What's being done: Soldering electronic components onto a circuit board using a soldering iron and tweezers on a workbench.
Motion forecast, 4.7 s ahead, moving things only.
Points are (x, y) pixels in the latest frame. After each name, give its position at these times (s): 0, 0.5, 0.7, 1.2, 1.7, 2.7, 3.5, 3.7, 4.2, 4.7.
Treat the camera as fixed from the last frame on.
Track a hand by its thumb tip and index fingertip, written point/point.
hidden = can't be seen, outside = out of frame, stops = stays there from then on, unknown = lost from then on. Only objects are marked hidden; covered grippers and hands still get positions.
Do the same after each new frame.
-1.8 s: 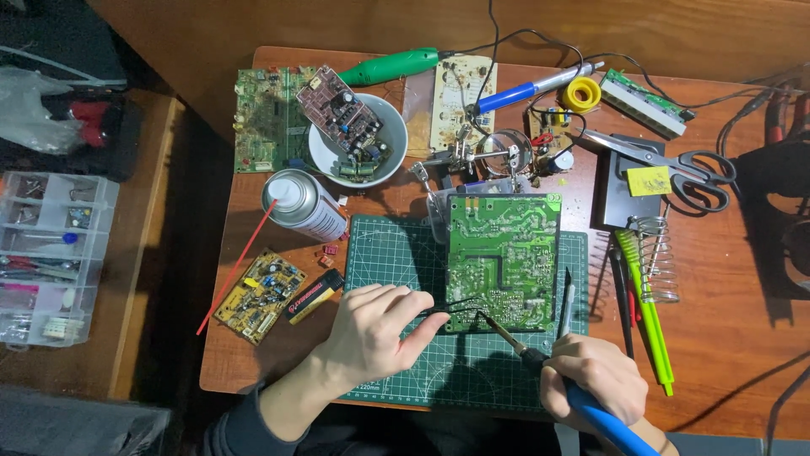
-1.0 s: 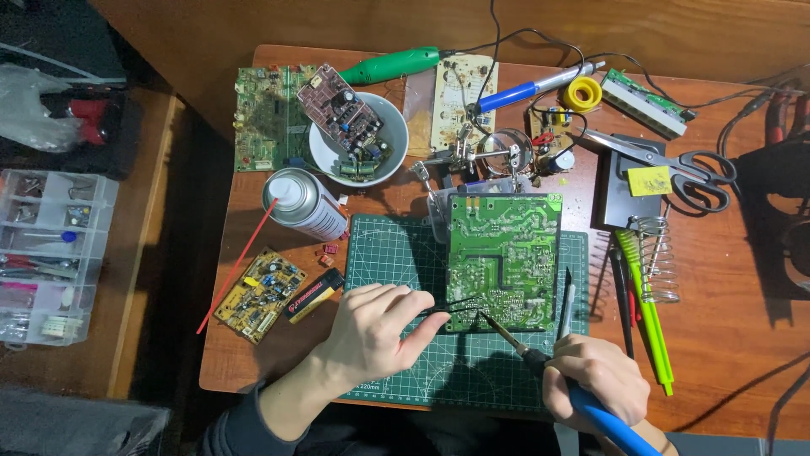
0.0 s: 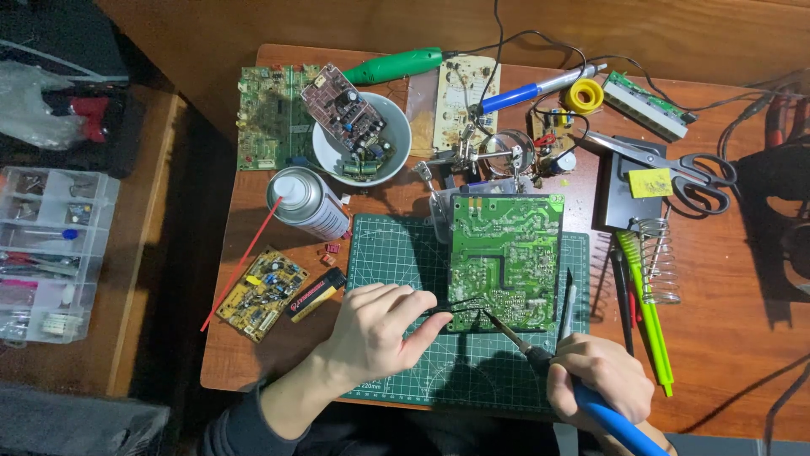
blue-handled soldering iron: (577, 390) (575, 391) (577, 390) (577, 390) (576, 388) (583, 382) (582, 383) (585, 384) (600, 376) (594, 378)
black tweezers: (452, 307) (452, 306) (452, 306) (453, 306) (452, 306) (453, 306) (452, 306) (452, 306) (437, 291) (438, 289)
left hand: (450, 314)/(428, 311) (451, 315)/(429, 311) (451, 315)/(429, 311) (450, 316)/(428, 312) (449, 315)/(429, 311) (451, 317)/(429, 312) (451, 316)/(429, 311) (449, 316)/(427, 313) (437, 297)/(423, 292) (432, 298)/(428, 290)
right hand: (554, 361)/(558, 375) (551, 362)/(553, 377) (551, 362)/(554, 376) (551, 364)/(554, 373) (552, 359)/(553, 369) (553, 354)/(552, 358) (557, 355)/(553, 363) (562, 357)/(556, 362) (571, 378)/(571, 351) (556, 354)/(574, 357)

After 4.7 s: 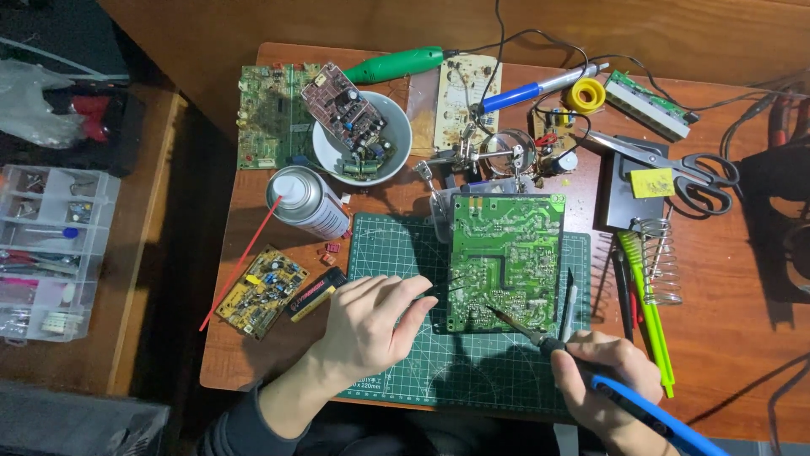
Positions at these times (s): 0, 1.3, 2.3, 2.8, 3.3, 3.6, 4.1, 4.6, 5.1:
blue-handled soldering iron: (595, 379) (582, 381) (578, 381) (577, 384) (574, 387) (573, 387) (573, 388) stops
right hand: (557, 355)/(575, 358) (544, 354)/(556, 363) (540, 354)/(553, 362) (539, 356)/(546, 361) (536, 361)/(544, 363) (537, 362)/(543, 361) (536, 368)/(540, 366) (531, 372)/(536, 368) (532, 374)/(536, 373)

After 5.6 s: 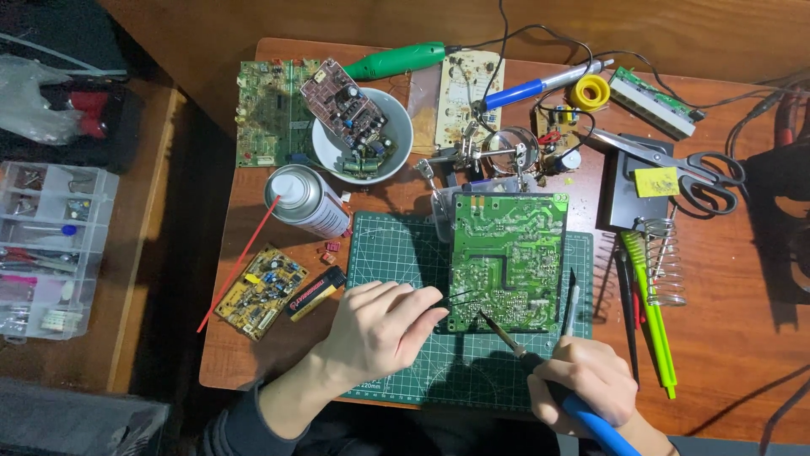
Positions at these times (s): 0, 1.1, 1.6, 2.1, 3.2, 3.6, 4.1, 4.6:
blue-handled soldering iron: (564, 395) (573, 394) (581, 394) stops
right hand: (530, 381)/(536, 379) (539, 378)/(544, 371) (543, 363)/(551, 373) (548, 358)/(551, 367) (550, 360)/(552, 369) (553, 360)/(557, 371) stops

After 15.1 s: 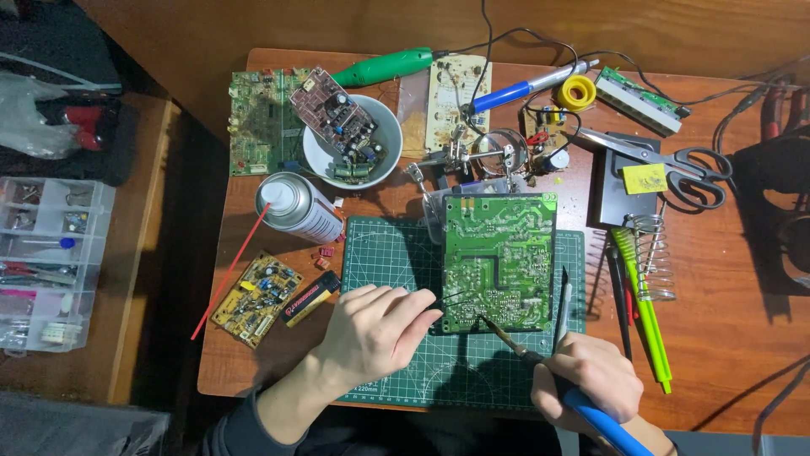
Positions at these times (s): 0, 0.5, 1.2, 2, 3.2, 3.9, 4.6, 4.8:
blue-handled soldering iron: (567, 391) (577, 392) (569, 392) (580, 401) (587, 397) (570, 383) stops
black tweezers: (443, 301) (442, 300) (444, 301) (440, 297) (426, 286) (448, 301) stops
left hand: (438, 311)/(429, 304) (437, 310)/(428, 303) (438, 311)/(429, 304) (427, 311)/(430, 299) (415, 295)/(420, 284) (424, 306)/(429, 297) stops
right hand: (535, 368)/(545, 375) (547, 359)/(555, 374) (536, 368)/(544, 372) (554, 373)/(557, 385) (561, 366)/(566, 376) (541, 351)/(546, 365) stops

